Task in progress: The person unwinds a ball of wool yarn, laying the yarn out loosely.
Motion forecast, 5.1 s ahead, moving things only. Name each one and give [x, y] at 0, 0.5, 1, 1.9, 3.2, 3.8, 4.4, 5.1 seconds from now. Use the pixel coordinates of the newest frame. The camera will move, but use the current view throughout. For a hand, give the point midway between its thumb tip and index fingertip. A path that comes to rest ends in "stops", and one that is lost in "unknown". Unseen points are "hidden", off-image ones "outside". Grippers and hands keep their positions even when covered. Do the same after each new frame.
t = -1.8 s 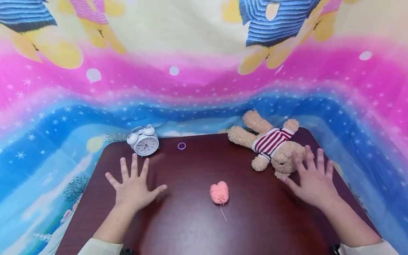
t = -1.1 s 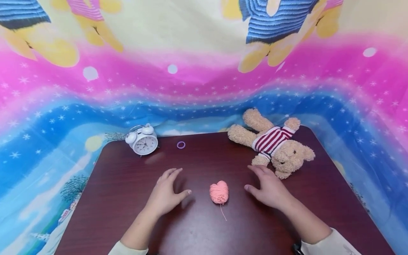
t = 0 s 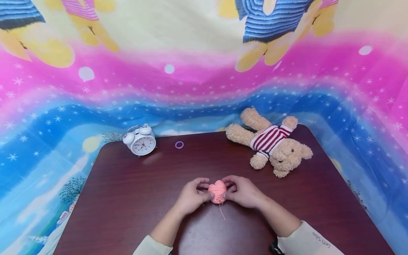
pink ball of yarn: [218, 192] [216, 184] [214, 184] [218, 190] [192, 184] [197, 201] [188, 196] [173, 187]
left hand: [208, 188] [208, 182] [205, 181] [208, 186] [182, 181] [189, 192] [183, 188] [169, 180]
right hand: [219, 188] [219, 182] [219, 175] [214, 183] [239, 175] [242, 166] [258, 157] [284, 156]

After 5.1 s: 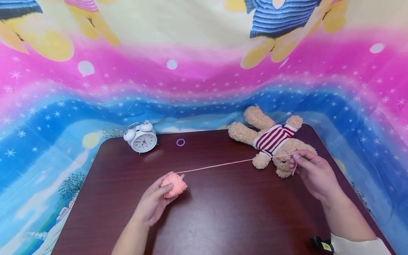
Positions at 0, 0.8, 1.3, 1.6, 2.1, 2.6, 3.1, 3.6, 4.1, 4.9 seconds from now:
pink ball of yarn: [174, 186] [156, 184] [140, 185] [127, 185] [110, 187] [112, 183] [115, 180] [131, 177] [141, 176] [154, 176]
left hand: [170, 178] [152, 177] [138, 178] [125, 178] [106, 180] unknown
right hand: [289, 157] [324, 155] [343, 155] [354, 155] [366, 156] [356, 160] [321, 169] [301, 177] [291, 184] [256, 172]

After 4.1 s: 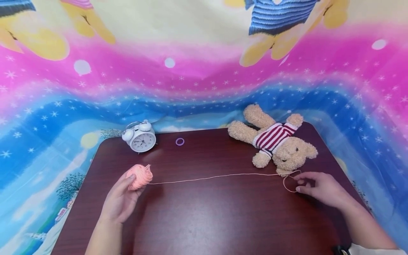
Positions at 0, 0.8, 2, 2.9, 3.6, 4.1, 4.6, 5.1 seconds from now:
pink ball of yarn: [140, 176] [153, 176] [180, 175] [172, 177] [160, 180] [151, 180] [145, 181] [135, 181]
left hand: [136, 170] [150, 171] [176, 170] [169, 172] [157, 174] [147, 175] [141, 175] [131, 175]
right hand: [291, 183] [255, 171] [191, 177] [195, 177] [215, 171] [237, 166] [260, 165] [288, 164]

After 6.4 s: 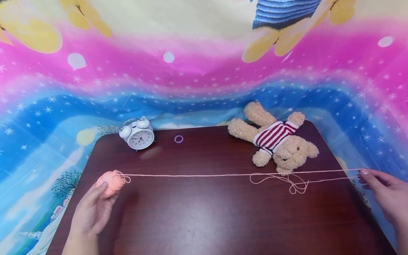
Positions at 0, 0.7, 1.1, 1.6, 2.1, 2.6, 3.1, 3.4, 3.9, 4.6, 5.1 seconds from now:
pink ball of yarn: [112, 183] [119, 183] [126, 181] [130, 180] [135, 180] [142, 179] [155, 179] [163, 178] [165, 178] [155, 180] [149, 182]
left hand: [107, 177] [116, 176] [122, 175] [126, 175] [131, 174] [138, 173] [152, 173] [159, 173] [161, 172] [153, 175] [146, 176]
right hand: [354, 171] [327, 172] [298, 176] [278, 176] [255, 172] [227, 172] [200, 177] [186, 182] [181, 184] [207, 180] [228, 175]

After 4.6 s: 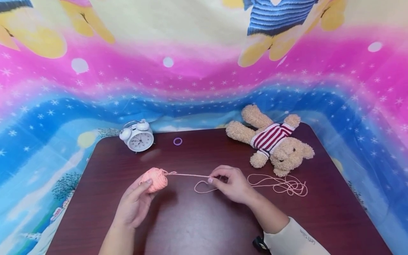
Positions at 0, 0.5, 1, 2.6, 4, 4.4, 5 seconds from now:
pink ball of yarn: [154, 181] [149, 183] [142, 184] [118, 187] [101, 191] [103, 188] [106, 185]
left hand: [153, 175] [145, 177] [139, 179] [114, 182] [94, 184] unknown
right hand: [206, 180] [225, 176] [251, 173] [328, 173] [337, 173] [333, 175] [309, 172]

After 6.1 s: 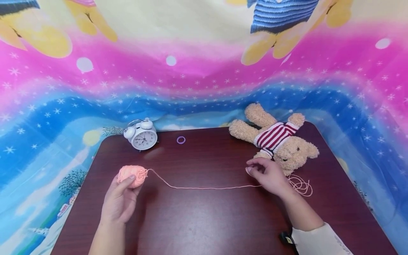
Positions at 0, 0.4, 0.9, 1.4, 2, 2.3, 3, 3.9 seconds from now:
pink ball of yarn: [133, 176] [146, 173] [165, 173] [175, 175] [165, 175] [162, 177] [148, 177] [139, 183]
left hand: [131, 169] [144, 168] [161, 168] [172, 169] [164, 169] [159, 170] [145, 170] [133, 177]
right hand: [245, 166] [224, 168] [199, 171] [187, 174] [202, 173] [214, 173] [247, 166] [301, 161]

